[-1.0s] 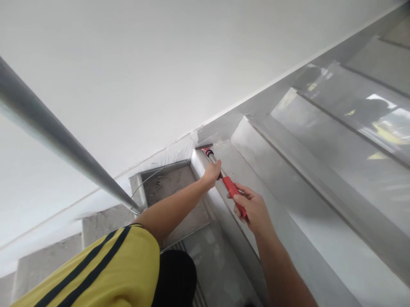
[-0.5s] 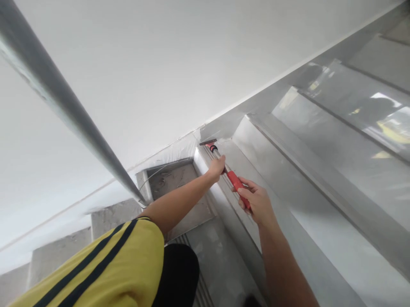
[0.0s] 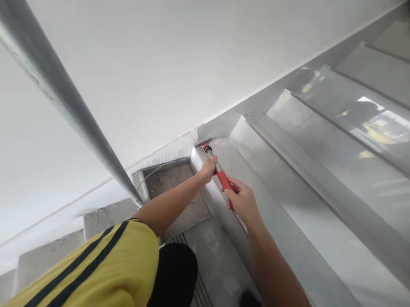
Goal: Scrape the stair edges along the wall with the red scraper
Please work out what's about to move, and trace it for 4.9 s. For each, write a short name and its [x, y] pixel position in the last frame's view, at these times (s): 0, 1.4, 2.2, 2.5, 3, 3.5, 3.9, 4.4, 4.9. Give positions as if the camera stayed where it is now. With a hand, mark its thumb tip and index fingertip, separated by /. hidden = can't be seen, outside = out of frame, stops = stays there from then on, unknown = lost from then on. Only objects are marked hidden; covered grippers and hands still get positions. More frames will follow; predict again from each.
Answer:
red-handled scraper: [218, 169] [227, 184] [244, 159] [245, 160] [244, 159] [237, 163] [218, 166] [208, 170] [217, 166]
right hand: [227, 193]/[223, 180] [230, 196]/[225, 189] [243, 164]/[241, 160] [244, 163]/[241, 158] [245, 163]/[242, 158] [235, 173]/[235, 161] [212, 178]/[218, 165] [204, 181]/[211, 166] [211, 177]/[217, 163]

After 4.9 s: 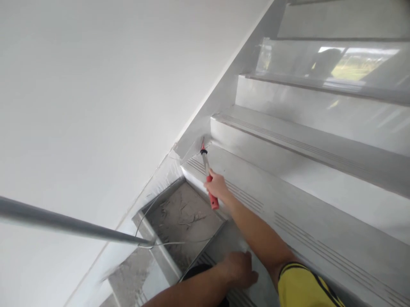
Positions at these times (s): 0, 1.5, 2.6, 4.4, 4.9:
red-handled scraper: [208, 172] [199, 183] [209, 164] [222, 154] [219, 162]
left hand: [257, 277]/[247, 263] [254, 280]/[254, 269] [253, 278]/[244, 264] unknown
right hand: [206, 185]/[208, 169] [199, 182]/[197, 174] [208, 162]/[208, 159] [222, 153]/[222, 157] [219, 156]/[220, 161]

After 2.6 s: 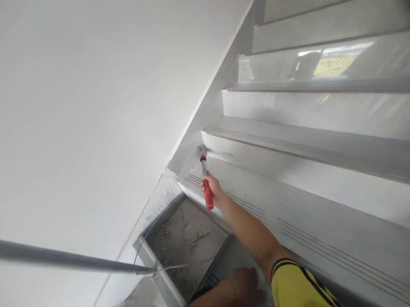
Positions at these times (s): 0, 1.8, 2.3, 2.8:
red-handled scraper: [206, 177] [216, 165] [215, 173] [205, 181]
right hand: [204, 175]/[204, 171] [217, 164]/[217, 168] [214, 167]/[215, 172] [204, 175]/[204, 173]

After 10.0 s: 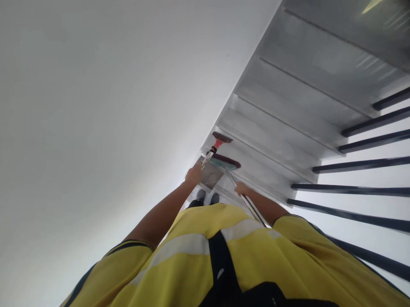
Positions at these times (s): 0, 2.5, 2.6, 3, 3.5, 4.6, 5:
red-handled scraper: [206, 159] [207, 161] [217, 167] [238, 197] [248, 199] [249, 196] [260, 201]
green broom with metal pole: [242, 193] [322, 240] [324, 233] [318, 229] [302, 219] stops
left hand: [201, 170]/[202, 165] [205, 169]/[204, 165] [215, 174]/[213, 171] [242, 198]/[240, 199] [251, 207]/[247, 200] [252, 201]/[245, 201] [266, 210]/[262, 212]
right hand: [237, 190]/[236, 188] [284, 225]/[282, 223] [289, 220]/[287, 220] [283, 216]/[280, 214] [247, 192]/[246, 193] [250, 190]/[250, 191] [259, 193]/[259, 193]

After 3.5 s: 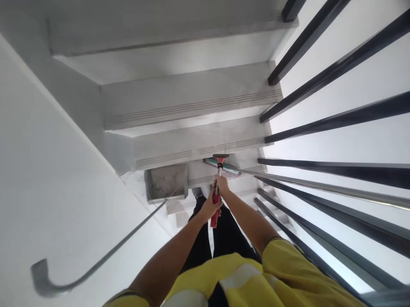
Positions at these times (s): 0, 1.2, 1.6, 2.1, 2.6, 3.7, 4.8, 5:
red-handled scraper: [217, 188] [222, 174] [235, 173] [235, 173] [234, 173] [234, 172] [234, 170] [235, 168]
left hand: [222, 200]/[217, 189] [222, 186]/[219, 186] [242, 184]/[242, 185] [241, 184]/[242, 186] [240, 184]/[240, 186] [240, 182]/[240, 184] [239, 177]/[239, 180] [240, 177]/[241, 180]
right hand: [214, 175]/[214, 178] [220, 166]/[223, 164] [231, 162]/[233, 159] [231, 161]/[233, 159] [231, 161]/[231, 160] [230, 160]/[231, 158] [230, 157]/[230, 157] [231, 157]/[231, 157]

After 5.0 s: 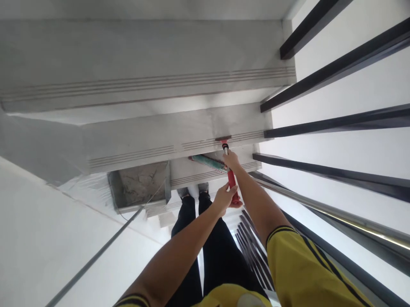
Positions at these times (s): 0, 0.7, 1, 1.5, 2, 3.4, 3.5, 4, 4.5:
red-handled scraper: [230, 171] [208, 179] [206, 181] [205, 182] [212, 180] [200, 179] [194, 179] [193, 171] [199, 178]
left hand: [239, 187]/[238, 189] [211, 196]/[213, 197] [209, 198]/[210, 199] [209, 202]/[208, 197] [218, 202]/[218, 199] [199, 198]/[200, 198] [192, 196]/[192, 196] [187, 185]/[189, 188] [198, 197]/[200, 198]
right hand: [225, 156]/[225, 156] [205, 161]/[207, 156] [204, 163]/[208, 156] unknown

